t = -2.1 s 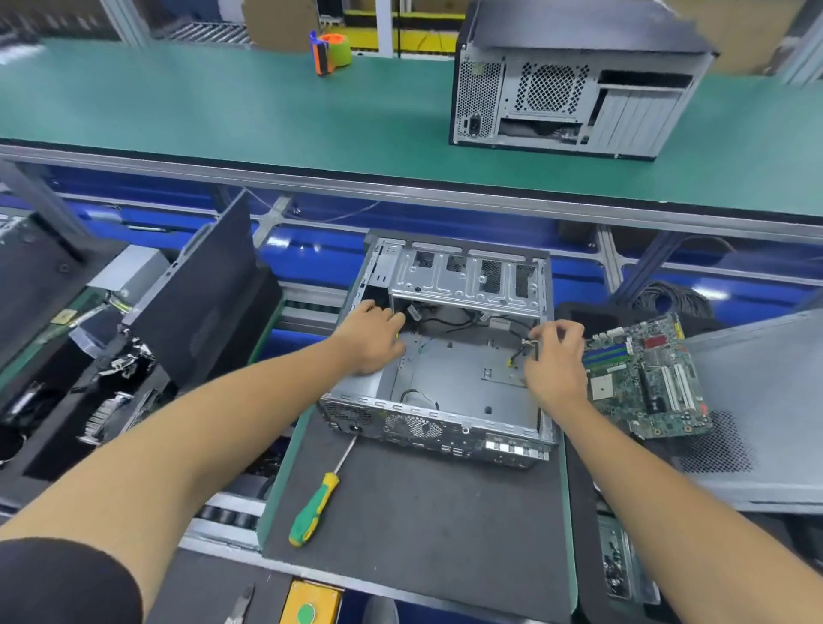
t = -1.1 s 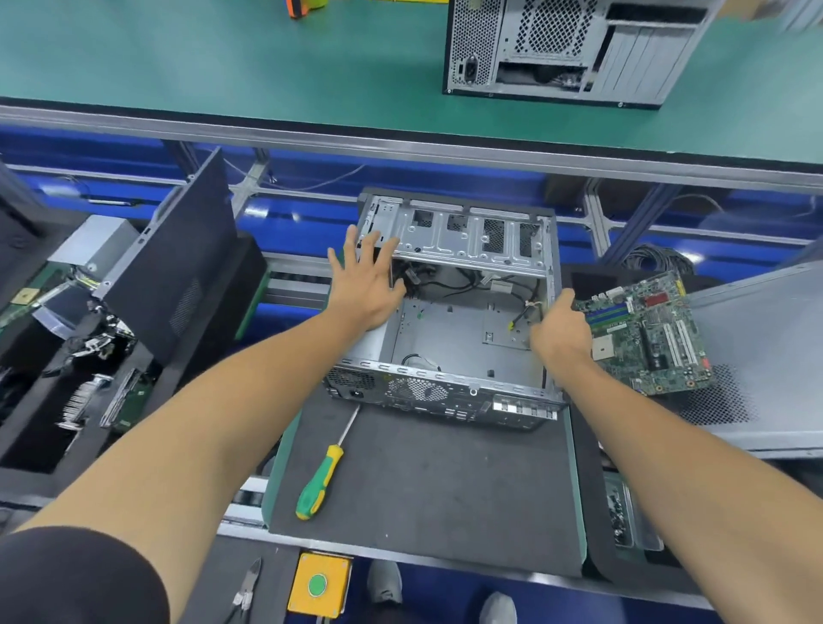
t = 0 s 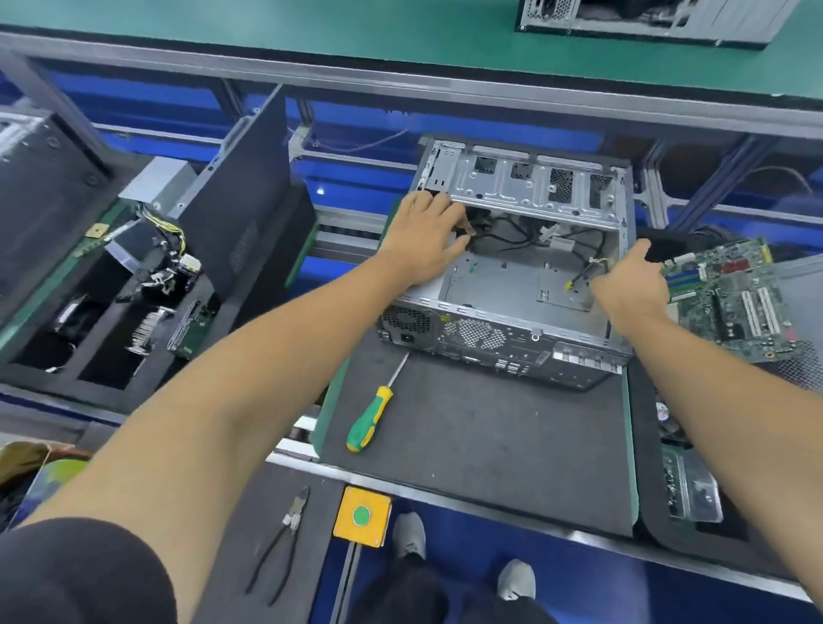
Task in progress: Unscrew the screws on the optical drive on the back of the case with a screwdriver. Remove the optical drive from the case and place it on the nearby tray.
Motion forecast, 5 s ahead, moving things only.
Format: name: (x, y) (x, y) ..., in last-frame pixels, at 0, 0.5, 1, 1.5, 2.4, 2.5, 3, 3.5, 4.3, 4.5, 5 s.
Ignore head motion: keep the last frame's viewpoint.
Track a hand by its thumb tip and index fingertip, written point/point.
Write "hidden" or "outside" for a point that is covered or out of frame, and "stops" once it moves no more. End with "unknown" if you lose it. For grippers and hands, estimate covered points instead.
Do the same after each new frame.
green and yellow screwdriver: (373, 412) (383, 398) (389, 399) (378, 413) stops
gray power supply box with cables: (418, 286) (418, 286) (418, 286) (415, 274) (419, 273) (420, 270) (425, 259) (424, 261) (435, 263) (449, 268) (447, 270)
left hand: (465, 238)/(455, 227) (398, 390)/(364, 385) (405, 397)/(389, 383) (402, 257)/(384, 240) (407, 264)/(393, 246) (408, 263)/(393, 243) (396, 255)/(390, 244) (394, 252)/(396, 240) stops
right hand: (604, 285)/(646, 254) (468, 295)/(465, 266) (425, 273)/(445, 217) (435, 223)/(440, 214) (441, 208)/(445, 216) (443, 204)/(445, 212) (456, 212)/(457, 213) (459, 211)/(456, 218) (479, 212)/(467, 233) (506, 228)/(492, 241) (458, 245)/(509, 239)

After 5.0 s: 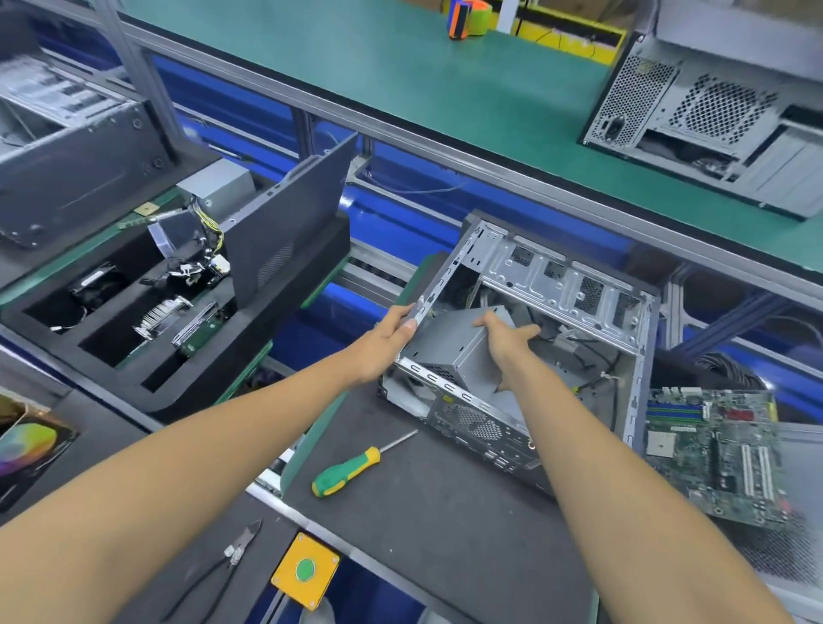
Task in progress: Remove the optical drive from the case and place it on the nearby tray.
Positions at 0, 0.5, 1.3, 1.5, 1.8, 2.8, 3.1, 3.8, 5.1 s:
gray power supply box with cables: (459, 347) (477, 335) (514, 315) (489, 274) (433, 234) (409, 216) (422, 197) (477, 180) outside
left hand: (417, 318)/(418, 303) (418, 319)/(416, 305) (491, 366)/(483, 286) (483, 315)/(446, 261) (415, 225)/(390, 227) (363, 190)/(402, 194) (379, 177)/(404, 181) (425, 162)/(461, 168) outside
right hand: (476, 324)/(525, 329) (507, 284)/(562, 298) (544, 261)/(538, 295) (559, 309)/(561, 324) (505, 381)/(503, 393) (520, 362)/(521, 364) (584, 346)/(582, 329) (753, 217)/(712, 196) outside

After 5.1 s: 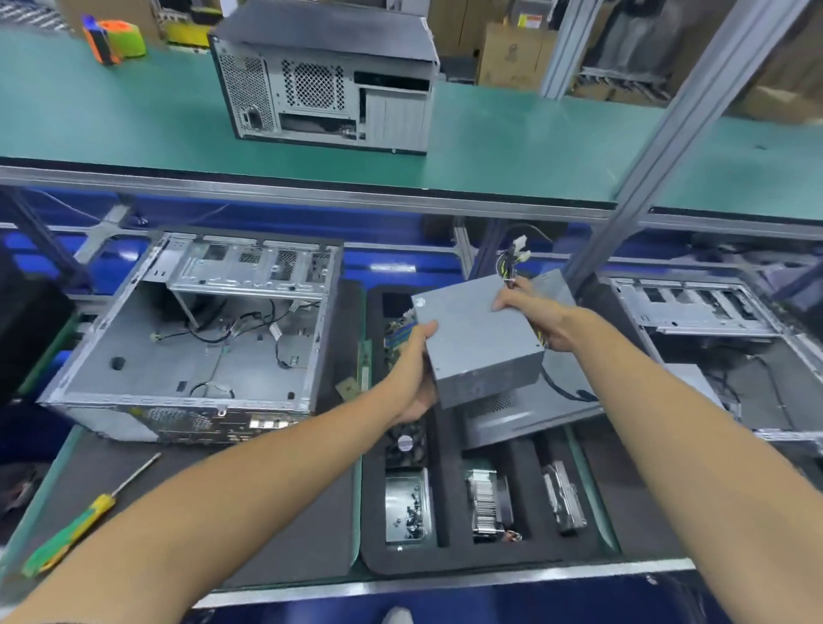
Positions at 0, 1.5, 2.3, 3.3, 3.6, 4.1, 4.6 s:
gray power supply box with cables: (478, 340) (504, 360) (505, 360) (503, 352) (500, 354) (494, 354) (484, 351)
gray metal side panel with vent: (547, 386) (547, 386) (549, 370) (591, 299) (563, 326) (550, 329) (553, 332)
left hand: (435, 325)/(459, 332) (510, 389)/(507, 306) (509, 378)/(519, 319) (509, 374)/(501, 322) (508, 380)/(501, 330) (508, 379)/(498, 321) (473, 352)/(471, 314)
right hand: (492, 310)/(498, 292) (494, 323)/(527, 297) (578, 339)/(603, 328) (642, 256)/(647, 245) (610, 292)/(612, 282) (570, 295)/(591, 280) (541, 290)/(578, 265)

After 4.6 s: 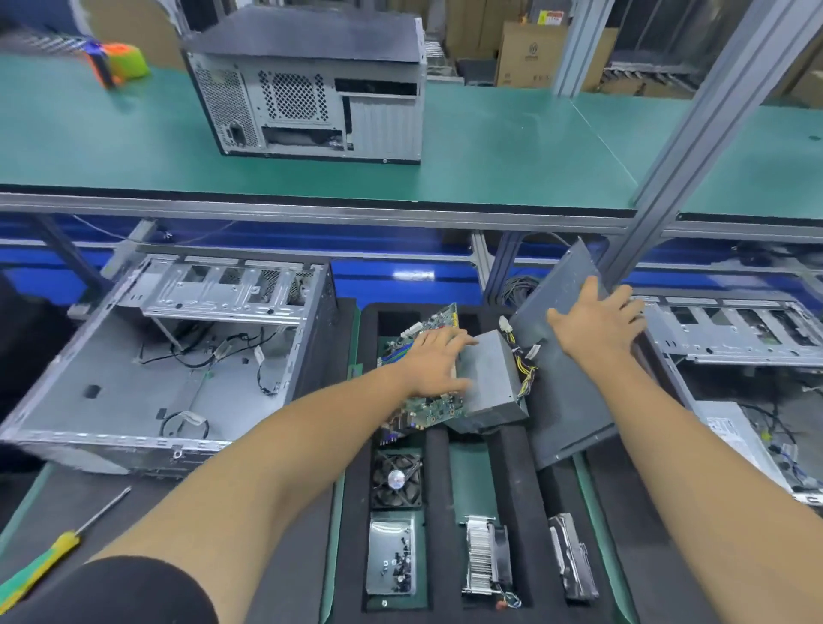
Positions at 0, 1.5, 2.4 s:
green and yellow screwdriver: (45, 562) (45, 562) (134, 522)
gray metal side panel with vent: (568, 360) (536, 369) (536, 369)
left hand: (471, 384)/(472, 340) (85, 473)/(61, 421) (86, 548)/(130, 501)
right hand: (550, 315)/(594, 287) (335, 453)/(340, 415) (310, 482)/(330, 451)

